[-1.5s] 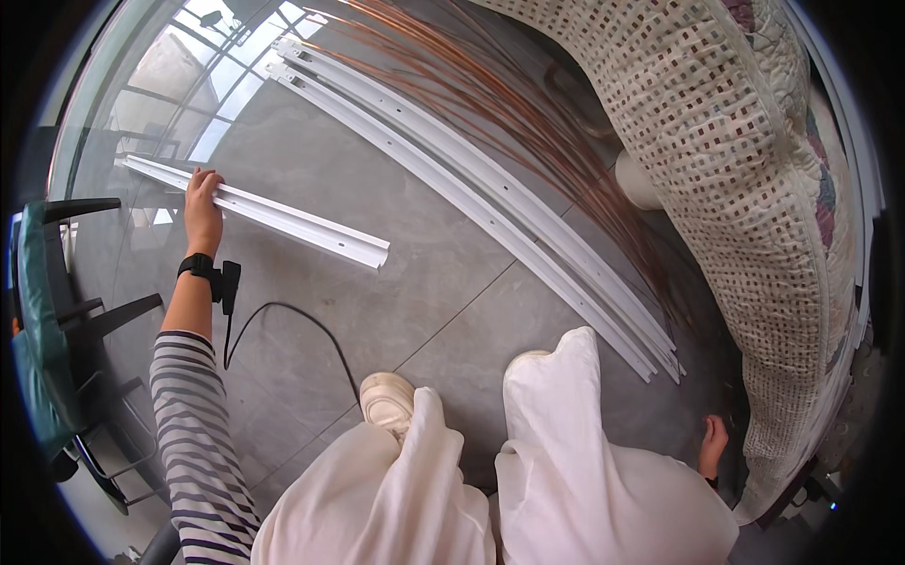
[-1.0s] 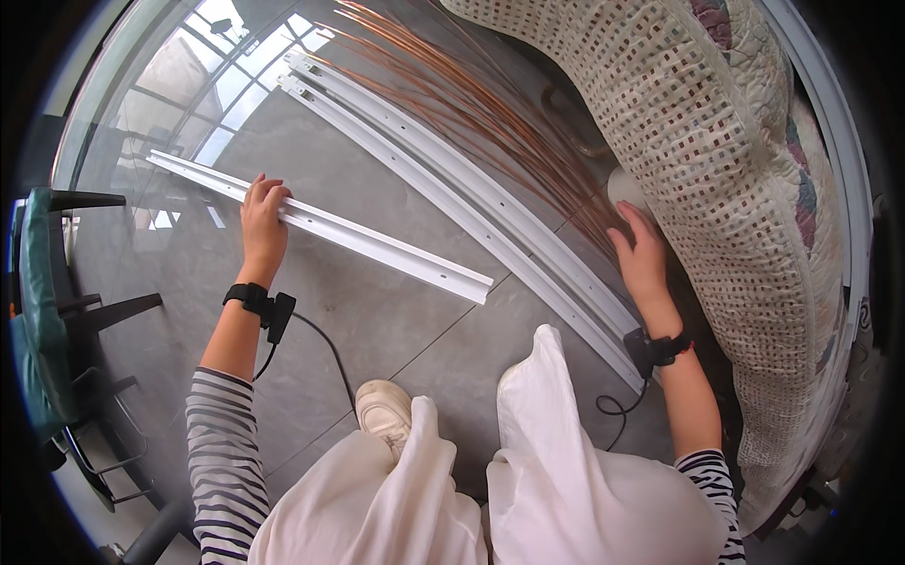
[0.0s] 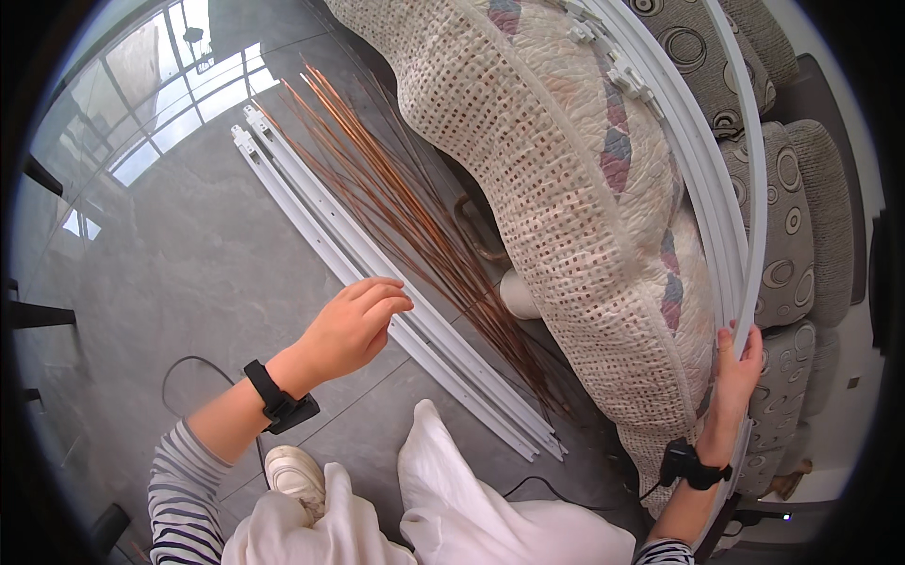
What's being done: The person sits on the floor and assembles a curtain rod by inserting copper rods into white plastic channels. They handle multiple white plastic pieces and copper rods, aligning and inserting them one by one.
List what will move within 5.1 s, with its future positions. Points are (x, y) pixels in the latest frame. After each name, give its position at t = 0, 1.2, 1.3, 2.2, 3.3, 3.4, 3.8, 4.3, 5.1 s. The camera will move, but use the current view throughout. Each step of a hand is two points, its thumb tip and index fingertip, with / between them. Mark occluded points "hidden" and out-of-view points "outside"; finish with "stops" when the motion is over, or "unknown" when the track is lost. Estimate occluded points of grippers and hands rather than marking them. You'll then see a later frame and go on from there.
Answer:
white plastic channel: (348, 277) (335, 319) (318, 318) (331, 375) (405, 361) (416, 359) (340, 296) (279, 288) (271, 273)
white plastic end connector: (240, 136) (199, 169) (184, 170) (183, 232) hidden hidden hidden hidden hidden
left hand: (379, 322)/(408, 309) (336, 332)/(335, 319) (308, 327)/(309, 313) (186, 231)/(199, 235) (483, 21)/(487, 10) (413, 63)/(421, 48) (351, 369)/(349, 347) (282, 275)/(289, 272) (275, 271)/(280, 264)
right hand: (721, 329)/(731, 325) (424, 413)/(424, 379) (423, 416)/(425, 384) (521, 496)/(529, 483) (473, 498)/(484, 491) (480, 496)/(490, 491) (435, 422)/(444, 413) (464, 366)/(461, 357) (468, 424)/(474, 426)

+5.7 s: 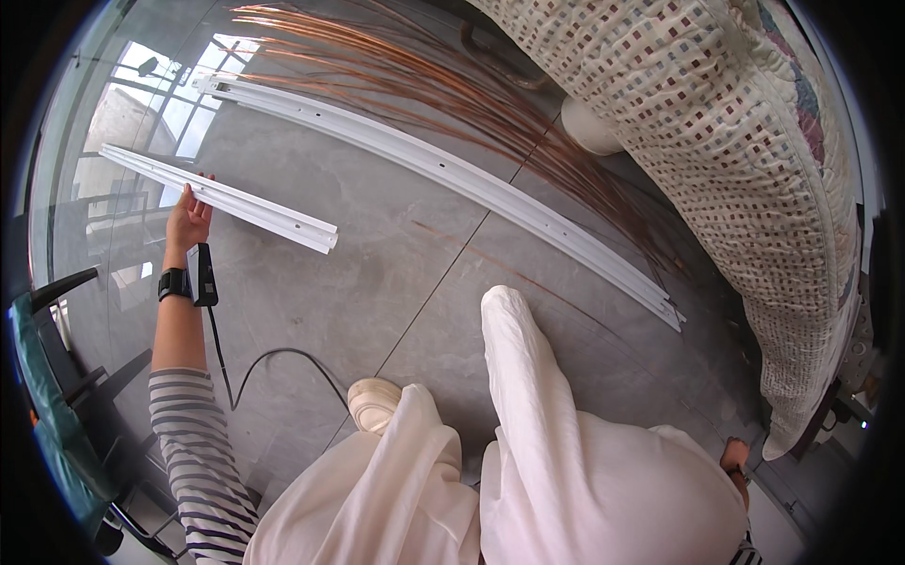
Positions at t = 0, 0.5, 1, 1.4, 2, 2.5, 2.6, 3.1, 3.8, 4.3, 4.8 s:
white plastic channel: (201, 188) (220, 172) (208, 193) (203, 203) (226, 196) (216, 213) (216, 212) (214, 211) (213, 212) (209, 208) (209, 206)
thin copper rod: (544, 290) (463, 253) (416, 205) (403, 198) (461, 263) (401, 368) (405, 372) (427, 327) (589, 311) (615, 298) (615, 303)
left hand: (186, 183)/(199, 176) (195, 166)/(211, 155) (171, 186)/(187, 161) (169, 184)/(175, 172) (192, 188)/(201, 175) (188, 183)/(189, 183) (187, 182)/(184, 184) (179, 177)/(178, 179) (183, 179)/(181, 182) (178, 174)/(174, 180) (174, 174)/(170, 179)
right hand: (728, 448)/(728, 446) (643, 383)/(645, 381) (538, 290)/(541, 286) (524, 246)/(530, 242) (774, 235)/(751, 218) (434, 340)/(444, 331) (423, 322)/(428, 322) (604, 251)/(541, 238) (686, 145)/(671, 110) (434, 305)/(428, 300) (457, 295)/(429, 287)

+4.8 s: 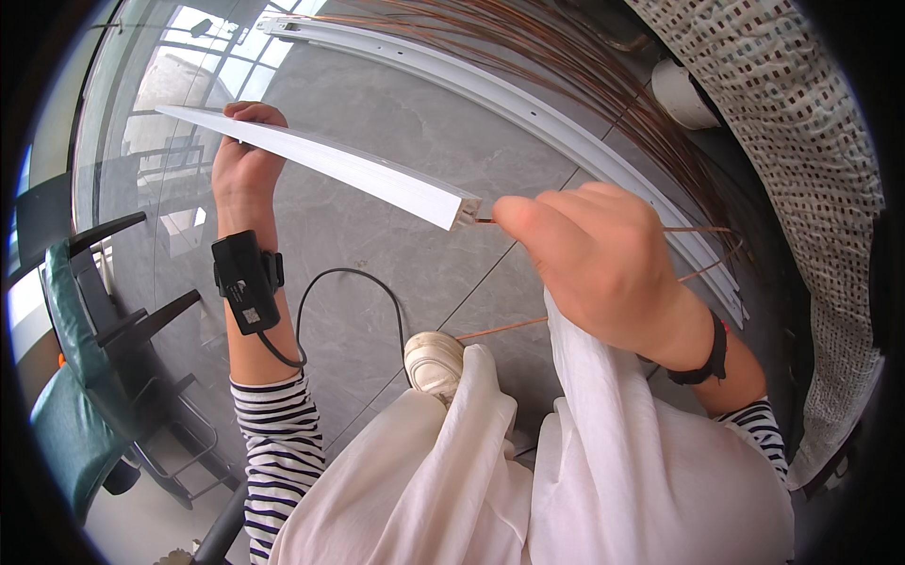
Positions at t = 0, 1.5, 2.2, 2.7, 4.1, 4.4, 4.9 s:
white plastic channel: (271, 140) (292, 145) (292, 141) (290, 137) (298, 142) stops
thin copper rod: (714, 263) (719, 281) (725, 291) (723, 292) (728, 297) (731, 305) (738, 315)
left hand: (235, 109)/(230, 112) (258, 119)/(254, 119) (261, 120)/(256, 118) (256, 113)/(251, 118) (264, 124)/(260, 121) stops
right hand: (542, 235)/(514, 219) (530, 237)/(515, 234) (537, 216)/(550, 212) (538, 213)/(550, 212) (526, 208)/(538, 207) (534, 205)/(540, 211) (536, 209)/(547, 212)

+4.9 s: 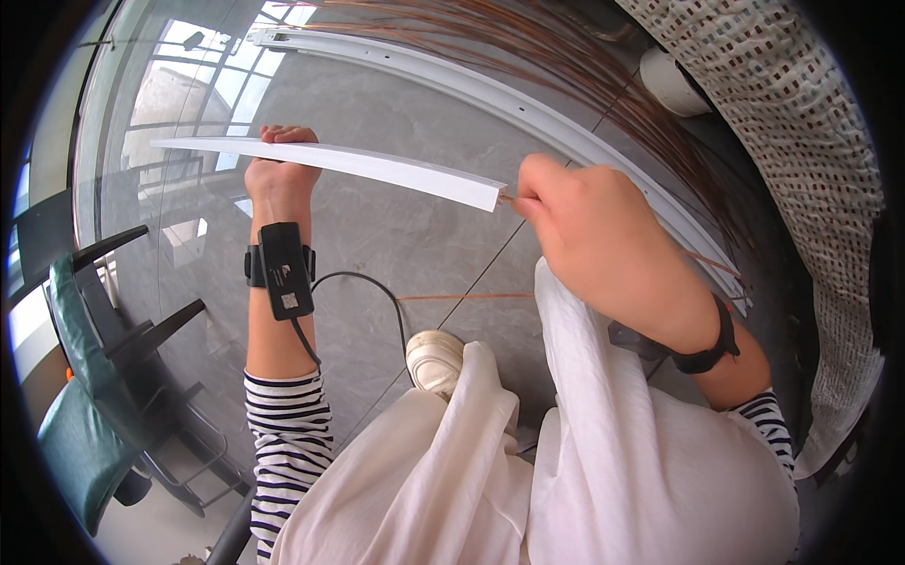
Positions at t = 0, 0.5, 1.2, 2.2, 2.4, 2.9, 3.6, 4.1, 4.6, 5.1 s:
white plastic channel: (300, 153) (302, 163) (299, 170) (264, 186) (266, 185) (280, 181) (393, 178) (505, 207) (643, 278) (651, 305)
thin copper rod: (735, 297) (738, 294) (648, 298) (630, 66) (719, 18) (637, 73) hidden hidden hidden hidden
left hand: (267, 136)/(263, 132) (271, 150)/(267, 141) (271, 166)/(271, 151) (237, 178)/(231, 171) (238, 177)/(231, 169) (255, 173)/(253, 165) (493, 199)/(507, 193) (321, 170)/(349, 151) (475, 215)/(478, 197) (441, 208)/(442, 210)
right hand: (528, 202)/(540, 204) (526, 198)/(533, 200) (581, 215)/(588, 223) unknown

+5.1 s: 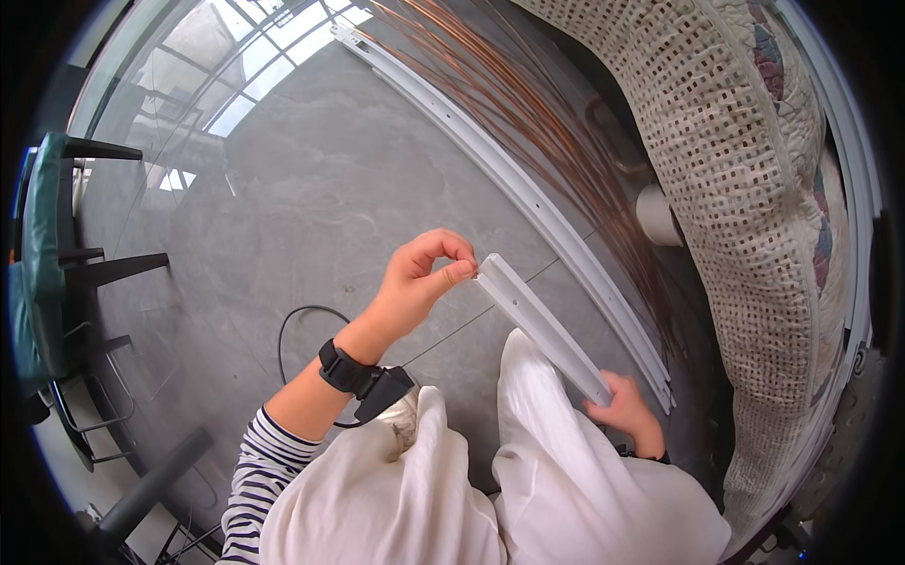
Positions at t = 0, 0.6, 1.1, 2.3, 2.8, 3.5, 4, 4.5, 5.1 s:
white plastic channel: (591, 384) (677, 465) (675, 456) (719, 208) hidden hidden hidden hidden hidden
white plastic channel: (526, 202) (526, 202) (526, 202) (526, 202) (526, 202) (524, 192) (486, 253) (484, 327) (495, 284)
thin copper rod: (475, 277) (373, 237) (448, 57) hidden hidden hidden hidden hidden hidden
white plastic end connector: (342, 34) (342, 34) (342, 34) (342, 34) (342, 34) (346, 28) (270, 112) (313, 205) hidden
left hand: (466, 261)/(465, 263) (130, 111)/(138, 105) (227, 54)/(238, 46) (355, 88)/(388, 71) (474, 242)/(487, 240) (488, 279)/(493, 272) (317, 184)/(335, 175) (267, 155)/(277, 153) unknown
right hand: (585, 404)/(594, 391) (676, 473)/(684, 466) (661, 474)/(675, 461) (721, 402)/(743, 392) unknown

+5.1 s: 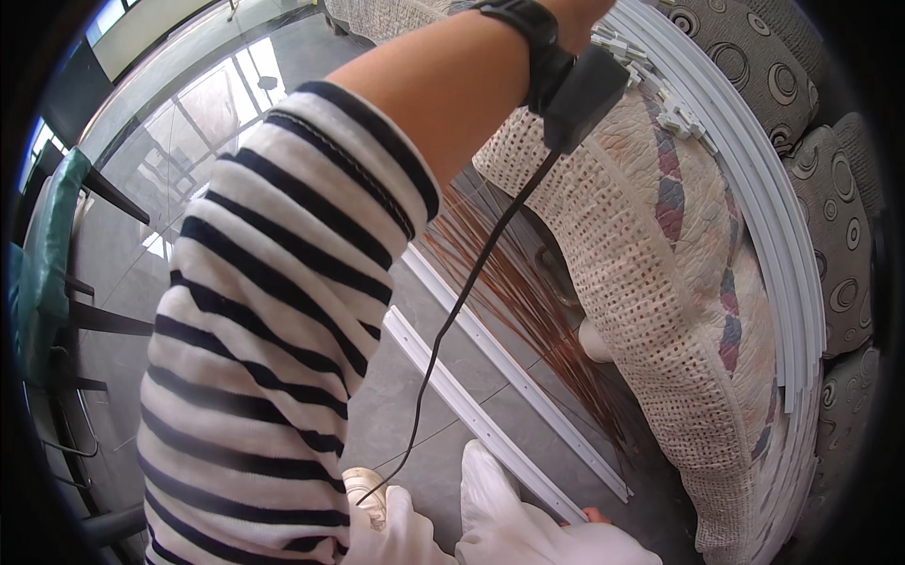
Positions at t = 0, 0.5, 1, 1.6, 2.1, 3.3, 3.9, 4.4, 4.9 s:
white plastic channel: (467, 408) (520, 381) (447, 376) (440, 357) (400, 314) (384, 317) (381, 320) (346, 280) (349, 289)
thin copper rod: hidden hidden hidden hidden (568, 422) (566, 445) (560, 456) (559, 498) (639, 339)
left hand: outside/(595, 1) (414, 275)/(404, 246) (433, 339)/(437, 337) (413, 317)/(422, 316) (394, 287)/(404, 287) (383, 294)/(392, 294) (384, 298)/(391, 299) (342, 256)/(351, 257) (346, 268)/(353, 268)
right hand: (559, 532)/(582, 520) (567, 507)/(587, 496) (525, 465)/(537, 445) (534, 429)/(553, 405) (570, 428)/(576, 425) (600, 474)/(608, 462) (602, 486)/(606, 486) outside (646, 520)/(647, 520)

